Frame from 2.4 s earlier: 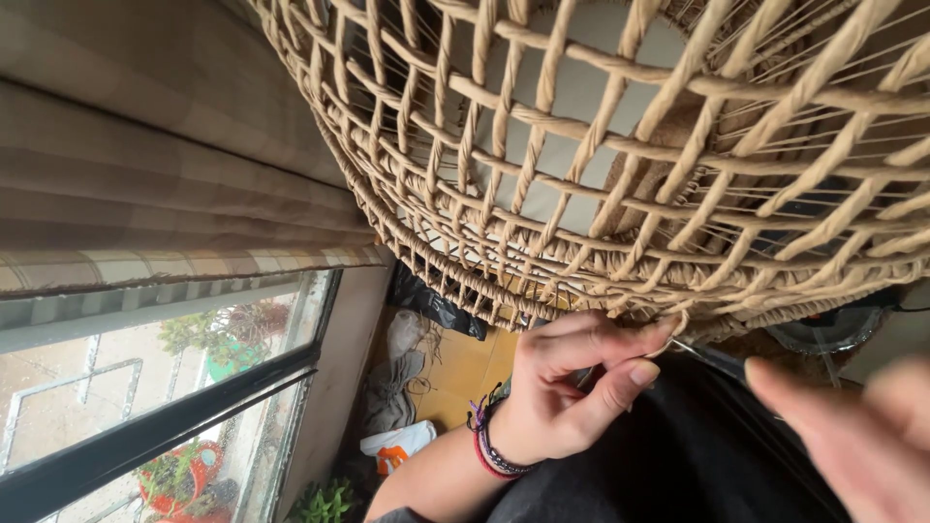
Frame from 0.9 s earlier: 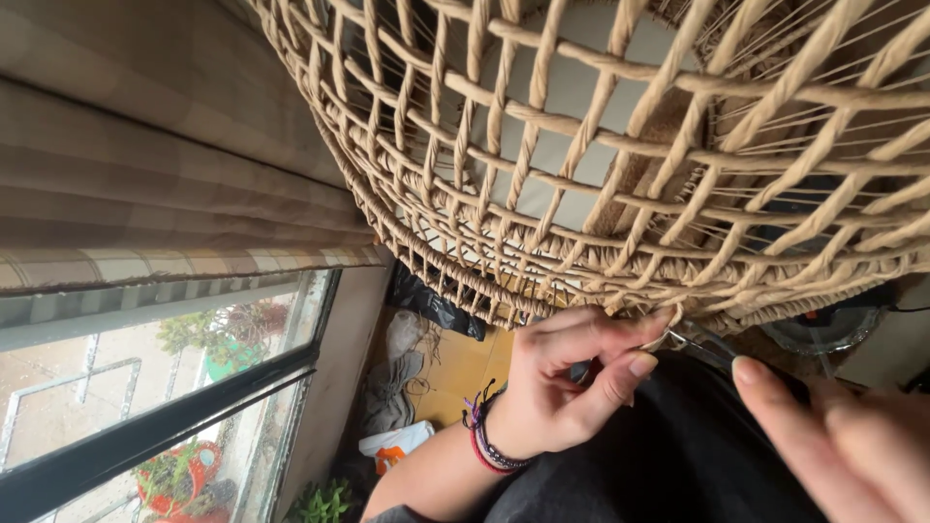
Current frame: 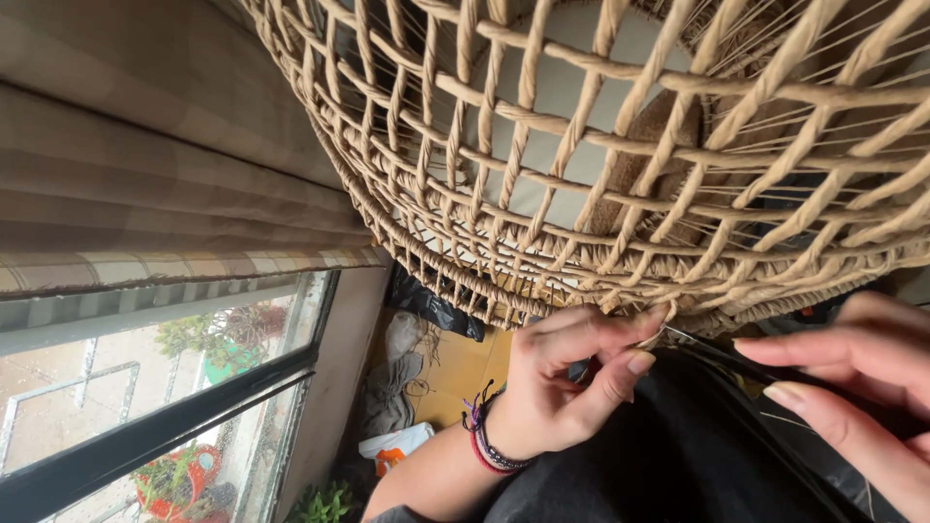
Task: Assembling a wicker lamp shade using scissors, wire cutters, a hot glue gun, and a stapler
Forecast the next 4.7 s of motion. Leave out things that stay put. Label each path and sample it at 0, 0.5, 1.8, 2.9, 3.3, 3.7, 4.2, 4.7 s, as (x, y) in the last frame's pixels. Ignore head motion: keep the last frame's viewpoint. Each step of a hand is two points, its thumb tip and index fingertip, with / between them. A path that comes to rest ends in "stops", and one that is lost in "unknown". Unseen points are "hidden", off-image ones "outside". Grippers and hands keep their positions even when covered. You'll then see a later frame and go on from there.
dark gray metal stapler: (748, 369) (753, 372) (886, 378) (885, 314) (885, 304) (875, 369) (775, 370) (739, 391)
left hand: (644, 361)/(655, 319) (646, 359)/(659, 315) (681, 371)/(651, 365) (871, 235)/(919, 170) outside (743, 422)/(707, 383) (657, 362)/(658, 365) (637, 365)/(641, 360)
right hand: (783, 394)/(739, 348) (777, 393)/(737, 348) (916, 418)/outside (847, 283)/(887, 236) (833, 406)/(850, 380) (815, 383)/(804, 349) (762, 395)/(752, 341) (722, 411)/(718, 349)

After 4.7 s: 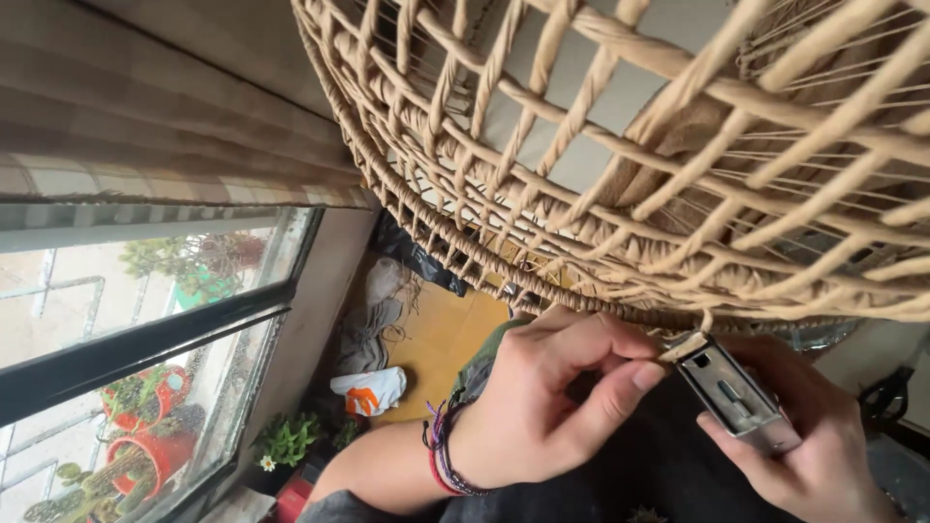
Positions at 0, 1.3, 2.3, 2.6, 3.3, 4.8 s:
dark gray metal stapler: (731, 394) (726, 368) (784, 391) (786, 394) (783, 387) (791, 398)
tan paper cord strand: (689, 341) (696, 342) (694, 322) (695, 324) (693, 325) (702, 331)
left hand: (650, 371)/(652, 364) (663, 377)/(663, 366) (673, 352)/(684, 341) (675, 352)/(690, 333) (682, 352)/(679, 350) (713, 387)/(699, 385)
right hand: (709, 411)/(717, 348) (697, 401)/(712, 336) (746, 423)/(735, 378) (748, 421)/(734, 382) (747, 416)/(732, 376) (789, 415)/(753, 342)

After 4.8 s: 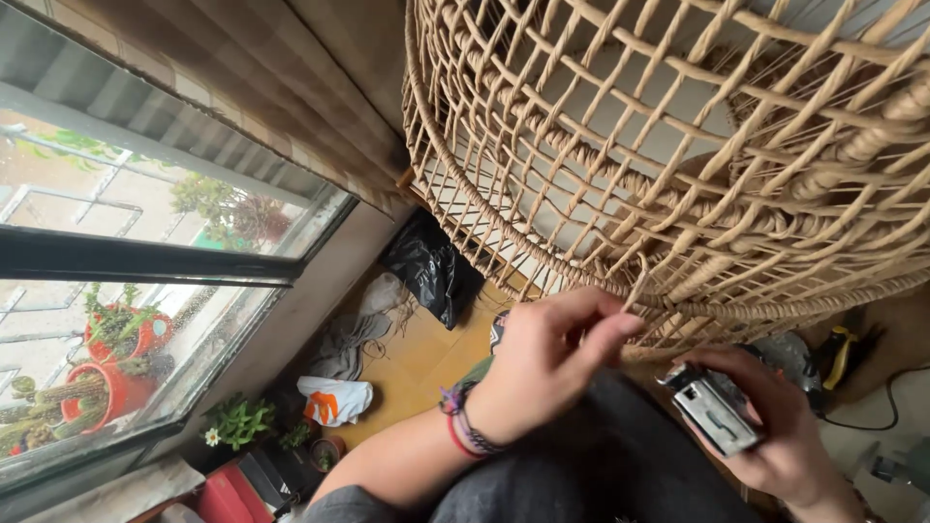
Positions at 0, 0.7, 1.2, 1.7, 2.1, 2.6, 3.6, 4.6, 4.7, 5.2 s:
dark gray metal stapler: (712, 410) (668, 369) (680, 374) (682, 375) (679, 371) (678, 379) (875, 422) (853, 330) (848, 348) (848, 348)
yellow and black wire cutters: (840, 353) (840, 353) (840, 353) (840, 353) (840, 353) (840, 353) (840, 353) outside outside (771, 402)
tan paper cord strand: (636, 288) (625, 280) (617, 283) (618, 280) (619, 281) (626, 283) hidden hidden hidden hidden
left hand: (636, 325)/(629, 336) (594, 297)/(610, 317) (588, 297)/(600, 295) (590, 299)/(599, 295) (594, 300)/(599, 298) (598, 298)/(610, 318) outside/(922, 332) outside outside (788, 437)/(806, 380)
right hand: (708, 424)/(690, 358) (645, 377)/(651, 347) (647, 377)/(656, 350) (637, 382)/(666, 352) (646, 368)/(676, 343) (649, 398)/(656, 360) (874, 439)/(862, 433) (894, 383)/(905, 366) (906, 443)/(895, 403) (744, 445)/(744, 396)

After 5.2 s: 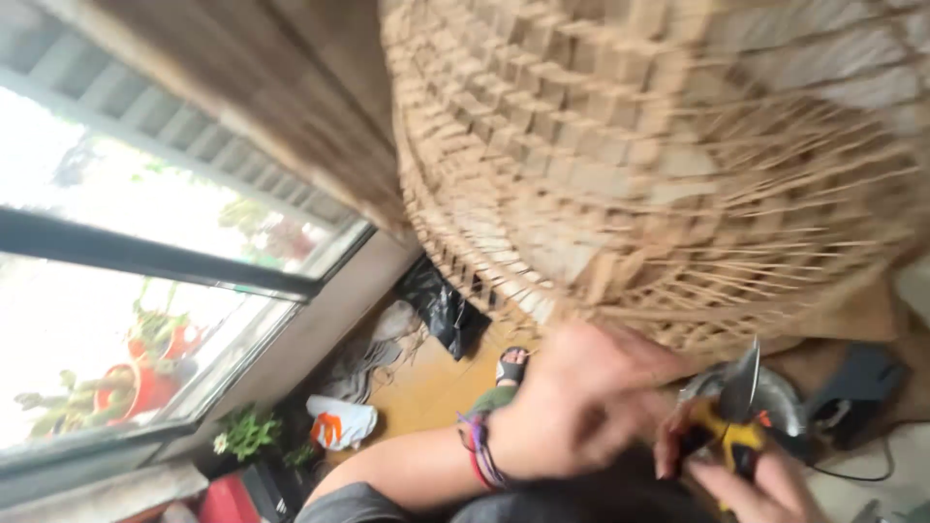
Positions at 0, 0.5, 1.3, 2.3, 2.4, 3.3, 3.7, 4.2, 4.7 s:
yellow and black wire cutters: (731, 429) (661, 380) (638, 368) (633, 377) (638, 382) (811, 440) (718, 484) outside (824, 470)
tan paper cord strand: hidden (548, 279) (543, 283) (549, 282) (552, 281) (634, 314) hidden hidden hidden
left hand: (656, 405)/(682, 362) (543, 296)/(545, 312) (524, 298)/(548, 304) (529, 302)/(543, 321) (532, 300)/(547, 317) (612, 297)/(663, 319) (622, 398)/(592, 391) outside (829, 486)/(845, 457)
right hand: (697, 465)/(701, 417) (657, 411)/(633, 378) (638, 404)/(633, 369) (655, 415)/(640, 367) (656, 418)/(651, 380) (801, 454)/(829, 410) (701, 510)/(749, 474) outside outside

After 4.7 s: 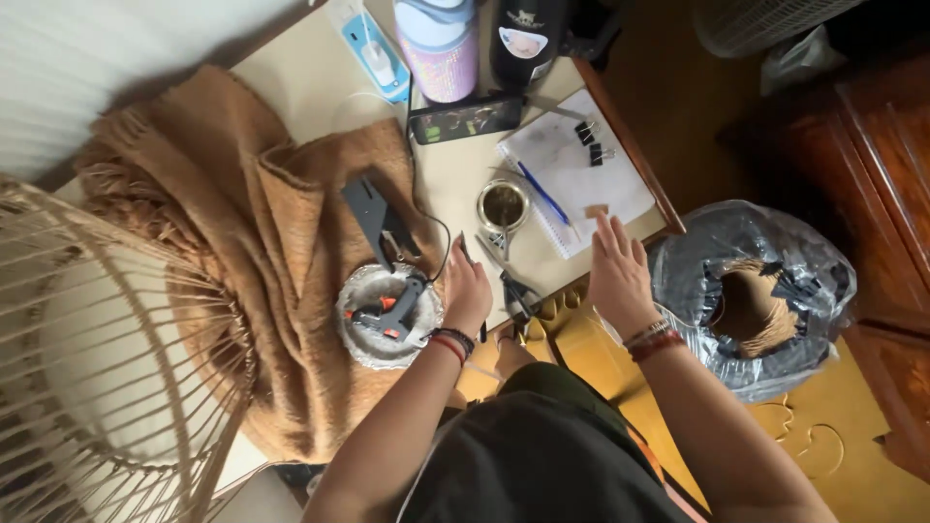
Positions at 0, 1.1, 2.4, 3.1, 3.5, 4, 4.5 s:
black hot glue gun: (389, 311) (389, 311) (406, 348) (363, 438) (354, 415) (364, 413) (344, 418)
small brown paper piece: (596, 211) (401, 336) (275, 426) hidden hidden hidden hidden
left hand: (476, 263)/(458, 237) (381, 346)/(383, 343) (276, 427)/(288, 417) (305, 442)/(305, 433) (295, 412)/(300, 392) (307, 398)/(312, 385) (222, 438)/(218, 421)
right hand: (603, 273)/(595, 237) (431, 390)/(397, 357) (415, 362)/(420, 333) (367, 442)/(414, 428) (347, 418)/(376, 402) (349, 403)/(406, 394) (349, 431)/(379, 427)

